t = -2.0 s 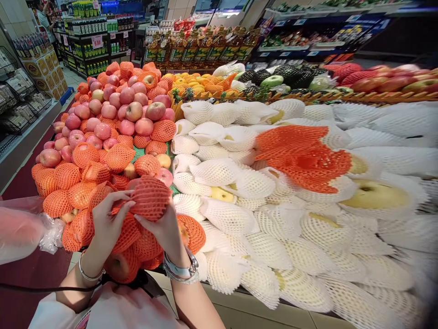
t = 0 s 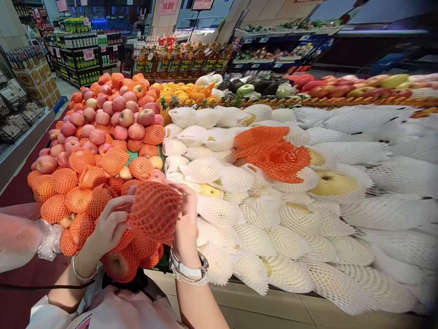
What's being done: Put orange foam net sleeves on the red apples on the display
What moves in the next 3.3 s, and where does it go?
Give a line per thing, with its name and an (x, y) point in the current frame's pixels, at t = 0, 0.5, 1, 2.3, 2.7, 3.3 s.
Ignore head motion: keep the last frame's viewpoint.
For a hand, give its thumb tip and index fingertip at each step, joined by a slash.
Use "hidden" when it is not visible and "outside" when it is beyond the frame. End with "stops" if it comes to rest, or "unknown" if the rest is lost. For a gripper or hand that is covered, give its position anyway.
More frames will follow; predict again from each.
red apple: (151, 210) (146, 209) (143, 216) (137, 194) stops
orange foam net sleeve: (157, 211) (147, 209) (137, 209) (133, 196) stops
bunch of orange foam net sleeves: (272, 153) (272, 153) (272, 153) (272, 153) (272, 153) (268, 135)
left hand: (123, 216)/(133, 220) (122, 220)/(121, 199) (135, 229)/(121, 190) (132, 301)/(129, 264) (137, 239)/(147, 244) (107, 222)/(115, 217)
right hand: (170, 202)/(171, 186) (164, 211)/(151, 201) (151, 214)/(146, 192) (144, 151)/(144, 149) (149, 170)/(149, 159) (268, 141)/(303, 127)

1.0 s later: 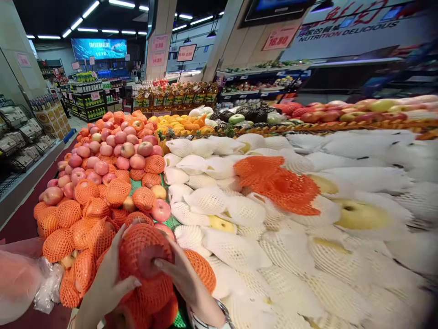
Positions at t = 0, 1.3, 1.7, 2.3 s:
red apple: (146, 257) (139, 230) stops
orange foam net sleeve: (140, 249) (135, 232) stops
bunch of orange foam net sleeves: (277, 183) (277, 183) (277, 183) (266, 169)
left hand: (138, 274)/(123, 226) outside/(126, 322) (130, 291)/(141, 297) (107, 264)/(117, 257)
right hand: (153, 257)/(148, 229) (145, 183)/(146, 180) (151, 203)/(150, 190) (266, 175)/(297, 162)

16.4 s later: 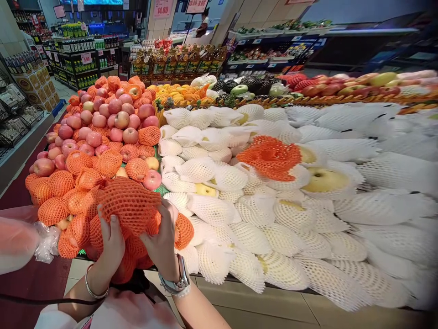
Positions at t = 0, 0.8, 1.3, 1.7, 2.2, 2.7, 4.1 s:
apple in orange foam net: (130, 204) (191, 189) (163, 188) (165, 186) (167, 186) (172, 188) hidden
bunch of orange foam net sleeves: (270, 157) (270, 157) (270, 157) (270, 157) (270, 157) (273, 151) (183, 193)
left hand: (112, 216)/(103, 206) (110, 215)/(110, 200) (113, 214)/(118, 204) (119, 213)/(123, 205) (116, 215)/(118, 209) (105, 215)/(109, 209) (119, 183)/(125, 178)
right hand: (142, 219)/(148, 203) (190, 195)/(197, 181) (160, 187)/(163, 180) (164, 186)/(168, 177) (167, 192)/(175, 176) (265, 161)/(269, 159) (200, 182)/(193, 176)

